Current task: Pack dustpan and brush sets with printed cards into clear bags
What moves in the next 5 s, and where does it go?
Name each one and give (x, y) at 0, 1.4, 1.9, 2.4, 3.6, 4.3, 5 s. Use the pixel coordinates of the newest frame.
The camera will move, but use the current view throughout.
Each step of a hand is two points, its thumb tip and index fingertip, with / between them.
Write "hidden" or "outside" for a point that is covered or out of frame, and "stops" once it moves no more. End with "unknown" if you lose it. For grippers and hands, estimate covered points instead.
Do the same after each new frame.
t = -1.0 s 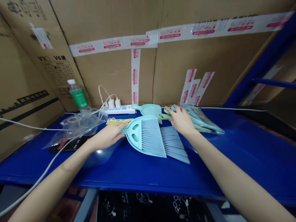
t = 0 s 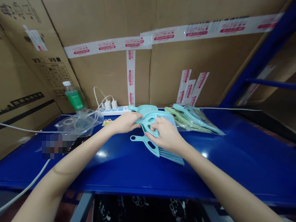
light blue hand brush: (157, 124) (163, 147) stops
light blue dustpan: (155, 115) (148, 113) (146, 111) stops
light blue hand brush: (194, 117) (194, 117) (191, 114) (196, 115) (130, 135) (130, 136) (130, 138)
light blue dustpan: (193, 118) (193, 118) (190, 115) (194, 117) (128, 139) (128, 139) (129, 141)
clear plastic bag: (200, 120) (200, 120) (195, 117) (199, 117) (133, 140) stops
left hand: (140, 126)/(143, 120) (132, 108)/(139, 108) (155, 107)/(161, 104) (179, 109)/(182, 108) (106, 136)/(116, 126) stops
right hand: (146, 133)/(153, 135) (160, 129)/(162, 130) (192, 111)/(190, 113) (197, 114)/(198, 116) (148, 131)/(149, 130) (146, 131)/(147, 131) (148, 128)/(148, 131)

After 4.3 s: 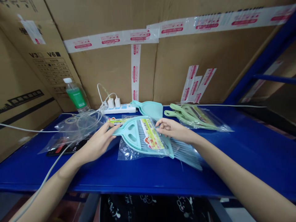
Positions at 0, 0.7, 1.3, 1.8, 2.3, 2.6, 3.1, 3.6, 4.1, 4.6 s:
light blue hand brush: (141, 134) (142, 137) (143, 139) (139, 149) (134, 150) (135, 152) (136, 136) (138, 132) (142, 127) (146, 123)
light blue dustpan: (140, 138) (141, 140) (140, 143) (137, 154) (132, 155) (132, 156) (136, 140) (137, 135) (140, 130) (144, 126)
clear plastic bag: (145, 139) (146, 141) (148, 145) (147, 154) (143, 155) (144, 156) (140, 140) (138, 135) (126, 133) (112, 121)
yellow printed card: (151, 134) (152, 137) (164, 134) (136, 117) (120, 121) stops
left hand: (114, 135)/(124, 125) (115, 136)/(124, 127) (116, 138)/(125, 131) (117, 147)/(124, 142) (112, 151)/(122, 140) (118, 151)/(129, 133) (116, 139)/(128, 128) (120, 142)/(126, 142) (104, 134)/(114, 135) (95, 127)/(101, 129)
right hand: (155, 128)/(156, 129) (157, 126)/(157, 129) (162, 131)/(153, 121) (137, 115)/(131, 109) (124, 116)/(121, 115) (141, 125)/(143, 125) (151, 131)/(148, 127) (149, 132)/(145, 125) (154, 127)/(147, 119) (157, 124)/(149, 117)

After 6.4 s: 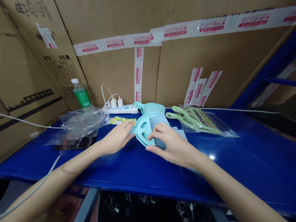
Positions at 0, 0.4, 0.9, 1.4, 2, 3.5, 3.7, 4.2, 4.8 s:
light blue hand brush: (179, 137) (179, 137) (179, 137) (179, 137) (179, 137) (181, 151) (184, 151) (184, 155) (184, 155)
light blue hand brush: (153, 128) (167, 126) (172, 136) (170, 137) (169, 139) (181, 144) (183, 145) (184, 149) (184, 149)
light blue dustpan: (148, 129) (161, 118) (151, 109) stops
light blue hand brush: hidden hidden (173, 152) (173, 152) (173, 152) (180, 154) (183, 155) (183, 158) (183, 158)
left hand: (135, 135)/(137, 128) (148, 126)/(150, 121) (138, 105)/(141, 105) (143, 105)/(148, 104) (140, 105)/(147, 104) (153, 141)/(153, 141) (156, 147)/(156, 139) (180, 116)/(179, 110) (184, 113)/(184, 109)
right hand: (148, 144)/(151, 142) (153, 136)/(161, 138) (160, 134)/(165, 142) (164, 149)/(176, 153) (170, 156)/(170, 149) (180, 120)/(181, 111) (183, 113)/(184, 111) unknown

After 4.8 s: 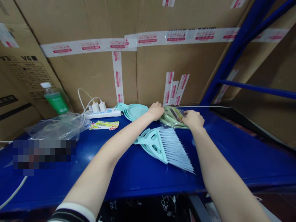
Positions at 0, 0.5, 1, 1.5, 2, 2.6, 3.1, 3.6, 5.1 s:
light blue hand brush: (161, 144) (161, 144) (161, 144) (161, 144) (161, 144) (161, 144) (161, 144) (163, 142) (169, 145)
clear plastic bag: (58, 129) (58, 129) (58, 129) (58, 129) (58, 129) (52, 132) (50, 130) (51, 133) (51, 133)
green brush with gray bristles: (173, 115) (159, 114) (126, 134) (119, 146) (107, 162) (108, 163) (108, 163) (108, 162) (119, 143)
green dustpan: (172, 117) (157, 116) (124, 138) (117, 149) (105, 167) (106, 168) (106, 168) (106, 166) (118, 146)
clear plastic bag: (176, 117) (161, 116) (128, 140) (123, 151) (111, 168) (112, 170) (112, 170) (111, 169) (121, 147)
yellow printed card: (178, 114) (166, 113) (131, 134) (133, 137) (114, 126) (97, 127) stops
left hand: (162, 114)/(162, 110) (138, 115)/(139, 113) (103, 136)/(109, 129) (94, 145)/(104, 137) (80, 159)/(94, 151) (73, 137)/(76, 135) (58, 137)/(65, 137) (81, 159)/(99, 143) (94, 144)/(106, 139)
right hand: (178, 118)/(181, 114) (173, 110)/(169, 105) (140, 125)/(136, 118) (133, 136)/(136, 117) (118, 124)/(114, 120) (105, 128)/(103, 125) (127, 141)/(123, 134) (139, 145)/(135, 142) (125, 139)/(124, 132)

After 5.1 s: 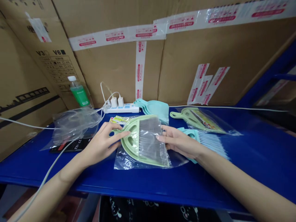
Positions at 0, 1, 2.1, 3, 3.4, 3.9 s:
green brush with gray bristles: (141, 140) (149, 131) (152, 131) (181, 122) (189, 119) (195, 119)
green dustpan: (140, 144) (146, 135) (152, 134) (181, 112) (187, 110) (168, 109)
clear plastic bag: (146, 145) (89, 112) (80, 119) stops
left hand: (118, 139)/(130, 135) (71, 124)/(74, 127) (132, 137)/(133, 132) (162, 125)/(162, 117) (169, 121)/(169, 114) (152, 108)/(152, 104)
right hand: (153, 138)/(147, 129) (159, 131)/(152, 123) (171, 124)/(164, 115) (167, 133)/(181, 138) (173, 128)/(187, 133) (185, 118)/(194, 128)

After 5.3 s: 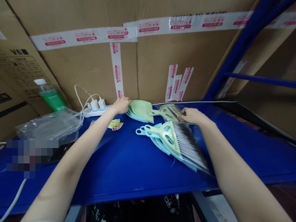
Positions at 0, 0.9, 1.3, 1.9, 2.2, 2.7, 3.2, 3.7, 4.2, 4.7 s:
light blue hand brush: (171, 147) (171, 147) (171, 147) (171, 147) (171, 147) (171, 147) (171, 147) (171, 147) (174, 151) (183, 145)
light blue hand brush: (173, 143) (173, 143) (173, 143) (173, 143) (173, 143) (173, 143) (173, 143) (173, 143) (176, 146) (184, 140)
green brush with gray bristles: (176, 138) (176, 138) (176, 138) (176, 138) (176, 138) (176, 138) (176, 138) (176, 138) (176, 144) (182, 133)
bagged green dustpan and brush set: (175, 113) (176, 113) (176, 111) (155, 110) (141, 125) (121, 138) (103, 167) (102, 165) (103, 164) (107, 162)
yellow printed card: (178, 112) (180, 113) (181, 111) (161, 107) (148, 121) (140, 124) (128, 125) (106, 127) stops
light blue hand brush: (167, 150) (167, 150) (167, 150) (167, 150) (167, 150) (167, 150) (167, 150) (167, 150) (170, 153) (179, 150)
left hand: (126, 106)/(133, 103) (158, 114)/(160, 113) (161, 112)/(164, 107) (138, 111)/(142, 101) (120, 126)/(123, 111) (102, 140)/(108, 122) (86, 162)/(96, 147) (85, 162)/(97, 149) (85, 162)/(97, 148) (87, 160)/(98, 146)
right hand: (178, 116)/(178, 115) (184, 113)/(183, 114) (184, 107)/(182, 108) (166, 108)/(163, 105) (152, 122)/(146, 116) (146, 126)/(140, 117) (130, 119)/(124, 116) (114, 120)/(109, 119) (141, 135)/(140, 125) (153, 135)/(150, 134)

